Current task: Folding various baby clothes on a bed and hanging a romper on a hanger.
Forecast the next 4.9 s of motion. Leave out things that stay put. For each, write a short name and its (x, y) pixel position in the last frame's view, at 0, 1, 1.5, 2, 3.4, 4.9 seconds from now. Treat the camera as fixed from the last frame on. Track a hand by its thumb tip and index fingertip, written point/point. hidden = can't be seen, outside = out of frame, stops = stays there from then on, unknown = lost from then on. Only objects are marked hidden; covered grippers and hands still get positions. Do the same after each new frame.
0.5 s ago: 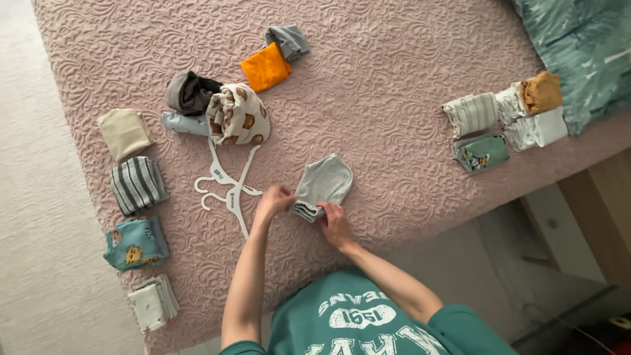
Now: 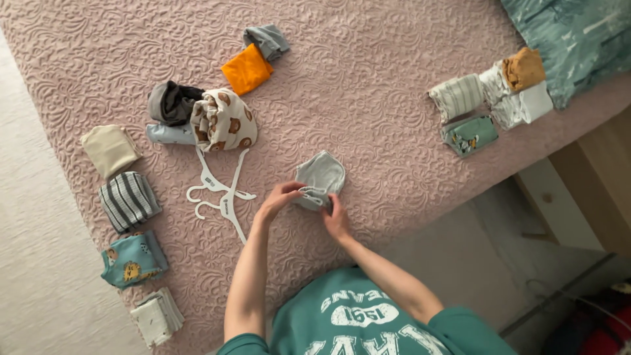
light gray baby pants: (319, 180) (318, 180) (318, 179) (324, 172) (324, 174) (328, 170)
left hand: (302, 193)/(305, 189) (312, 188)/(301, 179) (301, 200)/(310, 184) (311, 173)/(307, 164) (302, 165)/(302, 169) (323, 183)/(320, 160)
right hand: (319, 204)/(325, 192) (317, 200)/(329, 191) (318, 214)/(317, 193) (336, 181)/(338, 172) (341, 163)/(348, 166) (325, 184)/(334, 161)

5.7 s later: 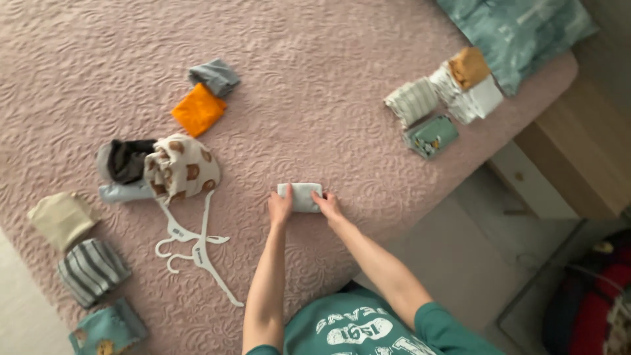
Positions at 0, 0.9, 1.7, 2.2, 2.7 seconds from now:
light gray baby pants: (301, 197) (396, 191) (439, 134) (434, 127) (421, 131)
left hand: (291, 185)/(275, 193) (395, 198)/(392, 192) (439, 138)/(435, 135) (433, 130)/(426, 132) (415, 140)/(395, 145)
right hand: (312, 191)/(316, 193) (422, 181)/(415, 181) (466, 125)/(464, 123) (454, 117)/(458, 119) (438, 138)/(440, 139)

